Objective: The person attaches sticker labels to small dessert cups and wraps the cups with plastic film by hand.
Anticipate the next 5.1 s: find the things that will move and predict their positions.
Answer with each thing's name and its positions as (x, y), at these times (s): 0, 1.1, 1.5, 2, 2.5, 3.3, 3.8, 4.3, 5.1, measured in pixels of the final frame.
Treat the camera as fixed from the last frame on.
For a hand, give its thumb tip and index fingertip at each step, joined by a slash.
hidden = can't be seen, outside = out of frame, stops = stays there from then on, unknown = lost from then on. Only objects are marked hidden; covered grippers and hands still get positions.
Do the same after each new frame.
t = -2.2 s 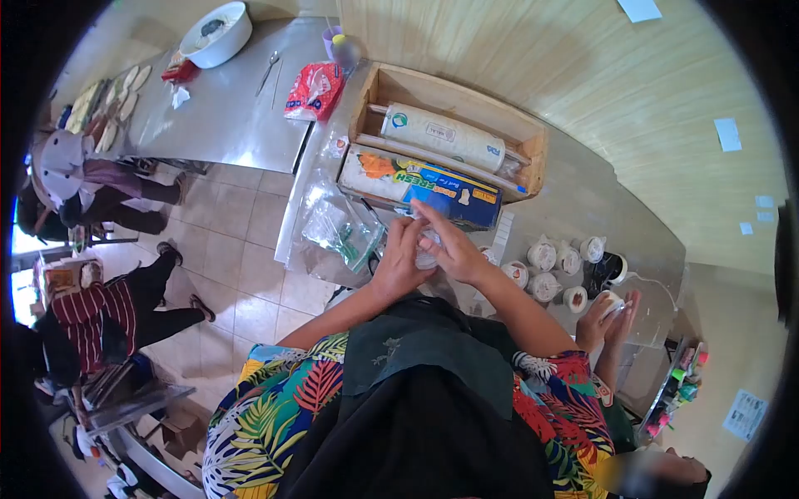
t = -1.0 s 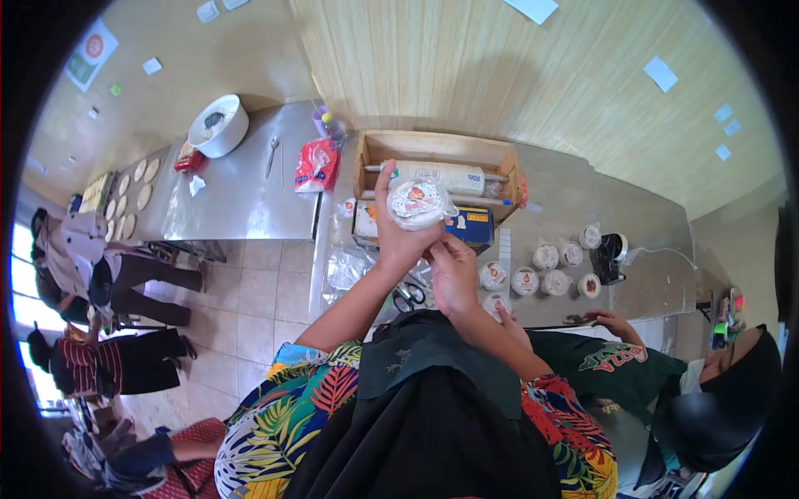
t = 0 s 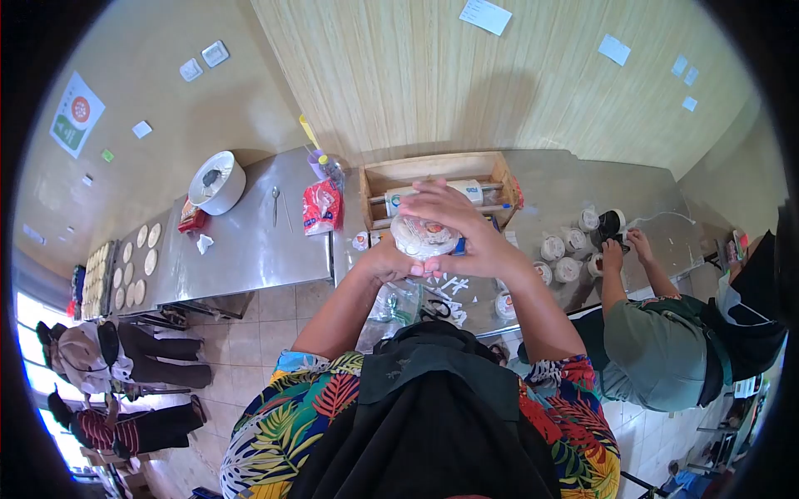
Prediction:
white dessert cup with labeled lid: (424, 235) (422, 255) (432, 269) (477, 235) (539, 197) (541, 211) stops
white dessert cup with labeled lid: (507, 304) (507, 304) (507, 304) (507, 304) (507, 304) (507, 304) (509, 306) (499, 301) (447, 238)
left hand: (417, 275)/(442, 206) (417, 229)/(435, 228) (426, 253)/(447, 245) (443, 243)/(458, 238) (461, 259)/(461, 257) (377, 240)/(380, 238) (364, 266)/(369, 262) (368, 269)/(373, 265) (361, 243)/(358, 230)
right hand: (428, 269)/(409, 209) (421, 269)/(412, 232) (426, 284)/(433, 247) (468, 248)/(483, 215) (535, 202)/(548, 187) (523, 246)/(530, 234) (499, 313)/(516, 299) (492, 308)/(505, 293) (452, 257)/(468, 224)

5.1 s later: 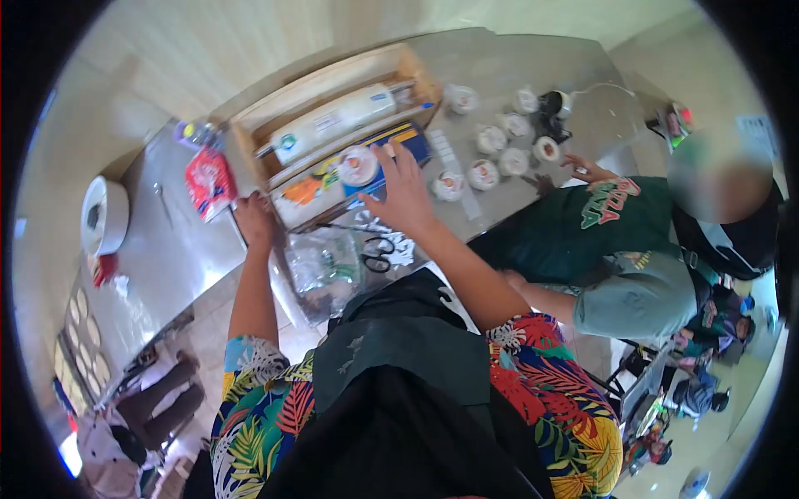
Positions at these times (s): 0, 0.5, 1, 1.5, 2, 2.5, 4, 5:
round sticker label: (252, 193) (243, 185) (471, 174) (529, 154) hidden hidden hidden hidden
clear plastic bag of small green spoons: (325, 264) (325, 264) (325, 264) (325, 264) (321, 258) (322, 257) (300, 266) (290, 244)
left hand: (264, 205)/(256, 191) (240, 189)/(240, 184) (439, 183)/(436, 166) (349, 187)/(347, 181) (302, 267)/(294, 234) (321, 284)/(298, 243) (319, 289)/(282, 259) (340, 195)/(314, 156)
right hand: (372, 191)/(380, 147) (419, 211)/(424, 195) (478, 178)/(471, 179) (532, 159)/(541, 159) (540, 161)/(544, 161) (347, 255)/(347, 247) (350, 224)/(353, 221) (367, 157)/(356, 152)

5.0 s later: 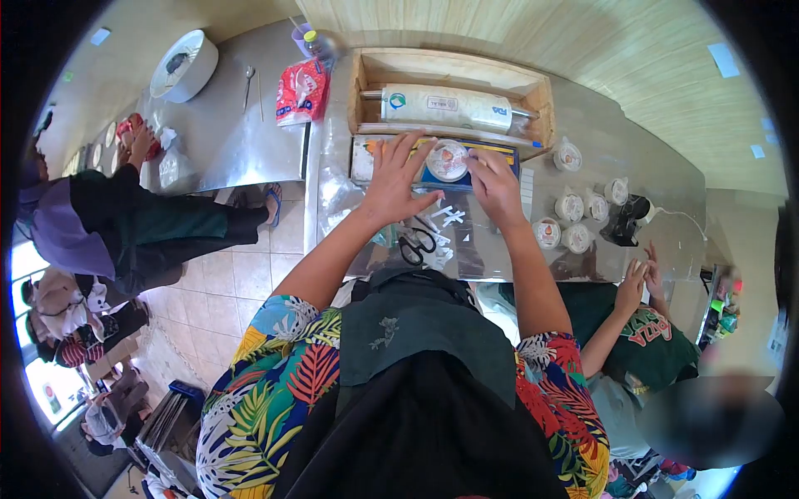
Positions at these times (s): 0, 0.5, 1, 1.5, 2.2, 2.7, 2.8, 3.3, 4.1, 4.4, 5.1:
sheet of clear plastic film: hidden (451, 129) (447, 127) (457, 114) (450, 201) (443, 196) (443, 195) (470, 184) (443, 147) (448, 144) (453, 143)
left hand: (435, 190)/(432, 142) (394, 115)/(382, 104) (385, 113)/(374, 97) (360, 85)/(364, 80) (365, 192)/(363, 189) (382, 191)/(378, 188) (376, 199)/(368, 192) (478, 168)/(462, 131) (465, 165)/(412, 130) (469, 163)/(415, 130) (456, 172)/(443, 138)
right hand: (476, 170)/(470, 161) (506, 126)/(505, 135) (503, 124)/(506, 129) (546, 111)/(542, 115) (534, 213)/(532, 220) (501, 209)/(501, 216) (501, 211)/(500, 216) (504, 204)/(505, 204) (471, 164)/(465, 156) (471, 167)/(464, 156) (521, 133)/(520, 128)

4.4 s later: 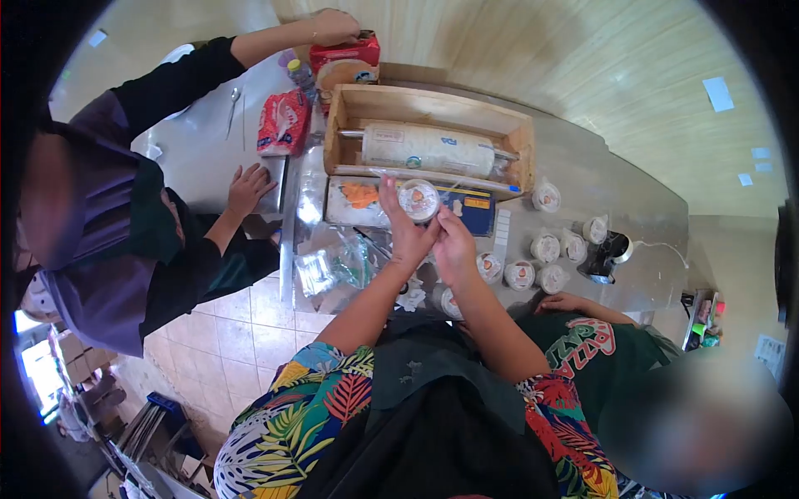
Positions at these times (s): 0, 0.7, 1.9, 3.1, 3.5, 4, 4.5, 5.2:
white dessert cup with labeled lid: (418, 201) (413, 203) (405, 237) (382, 253) (372, 246) (349, 225) (326, 215) (333, 212)
sheet of clear plastic film: (421, 192) (426, 191) (415, 216) (384, 257) (373, 261) (344, 241) (319, 230) (321, 241)
left hand: (441, 211)/(388, 179) (428, 219)/(416, 187) (419, 252)/(407, 222) (404, 275)/(357, 235) (406, 286)/(308, 229) (374, 281)/(288, 189) (359, 260)/(345, 200) (348, 295)/(356, 218)
right hand: (443, 215)/(437, 202) (495, 181)/(495, 175) (516, 191)/(516, 189) (422, 227)/(381, 227) (406, 231)/(372, 224) (386, 219)/(348, 205) (362, 214)/(339, 195) (323, 315)/(352, 282)

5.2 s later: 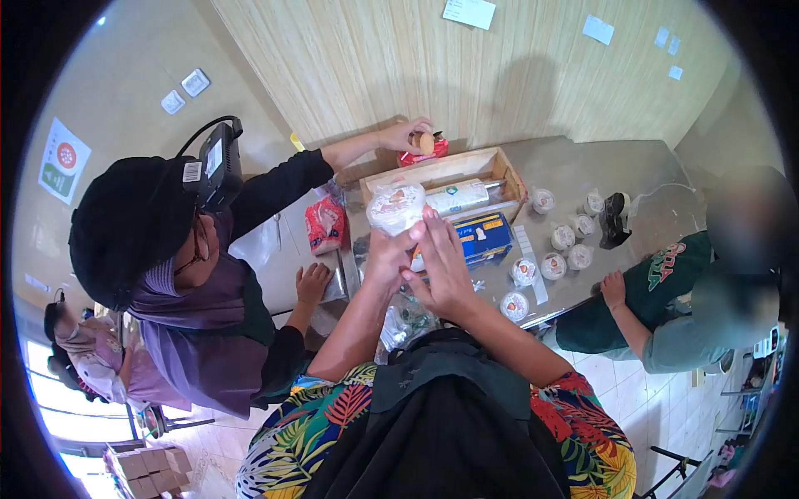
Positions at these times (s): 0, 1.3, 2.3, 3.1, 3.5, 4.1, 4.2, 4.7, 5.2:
white dessert cup with labeled lid: (396, 207) (420, 261) (458, 243) (479, 256) (509, 273) (539, 224) (536, 225) stops
left hand: (420, 227)/(410, 194) (415, 235)/(432, 232) (425, 240)/(456, 230) (463, 235)/(492, 234) (454, 232)/(465, 232) (448, 260)/(460, 259) (448, 259)/(459, 260) (433, 259)/(440, 261) (372, 289)/(382, 287)
right hand: (408, 274)/(420, 224) (404, 271)/(406, 241) (448, 248)/(458, 219) (471, 266)/(483, 230) (511, 285)/(507, 250) (534, 236)/(542, 213) (532, 236)/(538, 212) (464, 235)/(470, 219) (459, 236)/(461, 228)

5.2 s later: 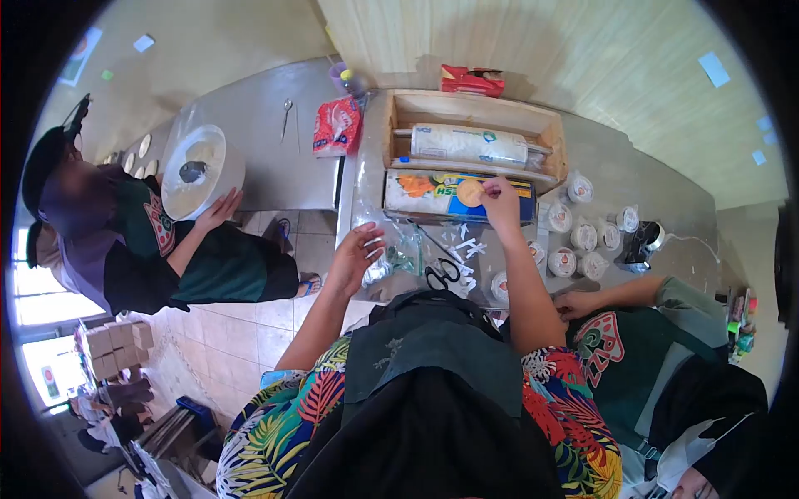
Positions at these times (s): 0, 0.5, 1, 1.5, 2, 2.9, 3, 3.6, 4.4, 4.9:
round golden biscuit: (471, 192) (448, 357) (388, 495) (416, 467) (581, 287) (623, 273) (620, 272) (600, 270) (595, 334) (505, 413)
left hand: (362, 228)/(374, 225) (349, 211)/(360, 209) (349, 224)/(361, 222) (355, 225)/(365, 224) (393, 215)/(399, 212) (397, 212)/(395, 206) (408, 235)/(406, 228) (410, 274)/(409, 269) (422, 305)/(419, 298) (248, 422)/(230, 409)
right hand: (479, 195)/(485, 187) (476, 348)/(483, 339) (441, 490)/(429, 489) (443, 446)/(442, 440) (588, 295)/(595, 271) (625, 284)/(633, 262) (621, 280)/(630, 257) (606, 278)/(611, 267) (600, 371)/(612, 350) (496, 447)/(514, 430)

